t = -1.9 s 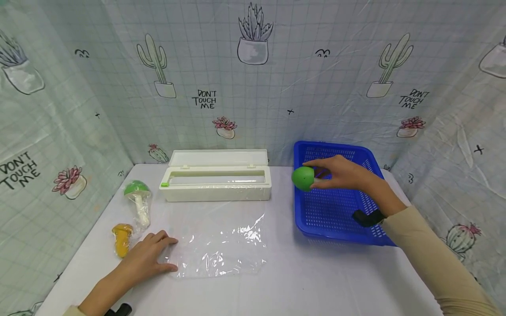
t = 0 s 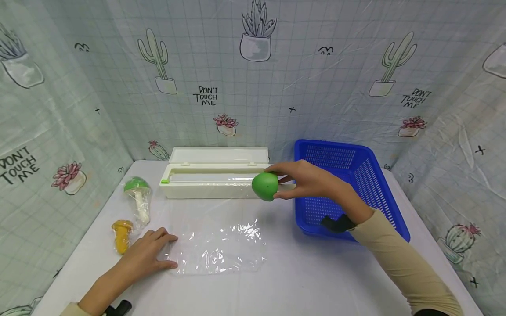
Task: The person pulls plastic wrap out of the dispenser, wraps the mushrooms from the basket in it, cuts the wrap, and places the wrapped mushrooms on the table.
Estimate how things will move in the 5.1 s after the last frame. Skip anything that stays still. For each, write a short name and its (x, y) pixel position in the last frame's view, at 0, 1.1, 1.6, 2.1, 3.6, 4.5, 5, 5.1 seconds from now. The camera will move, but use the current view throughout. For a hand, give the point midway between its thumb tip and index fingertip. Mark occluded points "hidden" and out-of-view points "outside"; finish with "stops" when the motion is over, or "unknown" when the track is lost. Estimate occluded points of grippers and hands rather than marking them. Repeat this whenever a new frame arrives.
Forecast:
green-capped toy mushroom with white stem: (267, 186) (236, 201) (231, 204) (229, 207) (208, 238) (210, 236) stops
left hand: (174, 256) (175, 256) (175, 256) (174, 256) (174, 255) (186, 260) (196, 229) (194, 225)
right hand: (267, 187) (236, 201) (231, 205) (229, 208) (203, 239) (204, 235) (207, 229) (211, 227)

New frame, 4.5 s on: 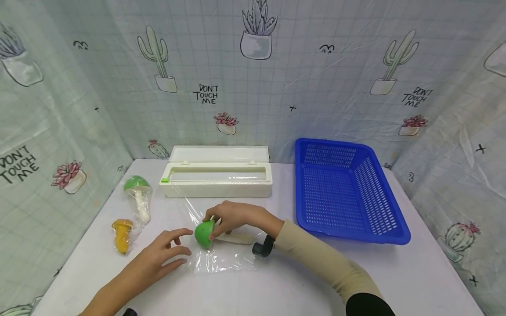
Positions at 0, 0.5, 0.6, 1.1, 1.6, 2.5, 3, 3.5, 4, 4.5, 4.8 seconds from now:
green-capped toy mushroom with white stem: (210, 235) (210, 233) (209, 232) (213, 221) (213, 214) (215, 212) (213, 204) (214, 206) (213, 209) stops
sheet of clear plastic wrap: (221, 247) (223, 242) (222, 238) (218, 218) (216, 210) (215, 207) (218, 202) (219, 204) (217, 207) stops
left hand: (187, 260) (197, 228) (195, 224) (188, 202) (185, 197) (195, 205) (204, 208) (202, 205) (182, 196) (167, 179) (166, 179)
right hand: (204, 234) (208, 228) (212, 226) (243, 227) (240, 205) (241, 208) (237, 208) (237, 214) (240, 218) (241, 212) (230, 204)

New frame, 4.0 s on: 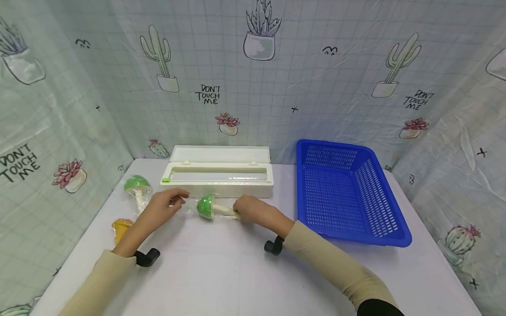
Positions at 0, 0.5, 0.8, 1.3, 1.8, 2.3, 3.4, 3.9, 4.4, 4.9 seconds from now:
left hand: (183, 196) (168, 179) (167, 179) (167, 179) (167, 180) (165, 181) (167, 180) (166, 180) (166, 181) (174, 186)
right hand: (241, 218) (242, 212) (231, 204) (197, 192) (167, 184) (160, 182) (226, 178) (266, 179) (263, 184) (252, 187)

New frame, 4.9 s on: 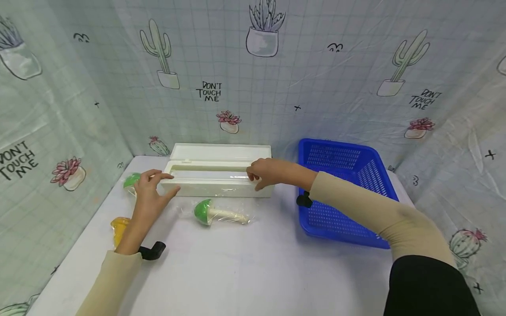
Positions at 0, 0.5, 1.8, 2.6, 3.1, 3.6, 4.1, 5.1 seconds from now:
left hand: (174, 185) (194, 195) (201, 194) (208, 224) (205, 213) (204, 210) (209, 202) (196, 199)
right hand: (253, 187) (232, 197) (209, 210) (211, 205) (211, 203) (224, 206) (217, 214) (228, 214)

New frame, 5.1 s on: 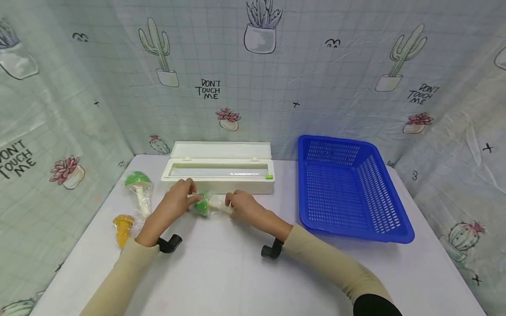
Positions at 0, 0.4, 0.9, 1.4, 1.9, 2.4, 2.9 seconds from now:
right hand: (228, 211) (230, 209) (224, 199) (229, 196) (223, 204) (219, 206) unknown

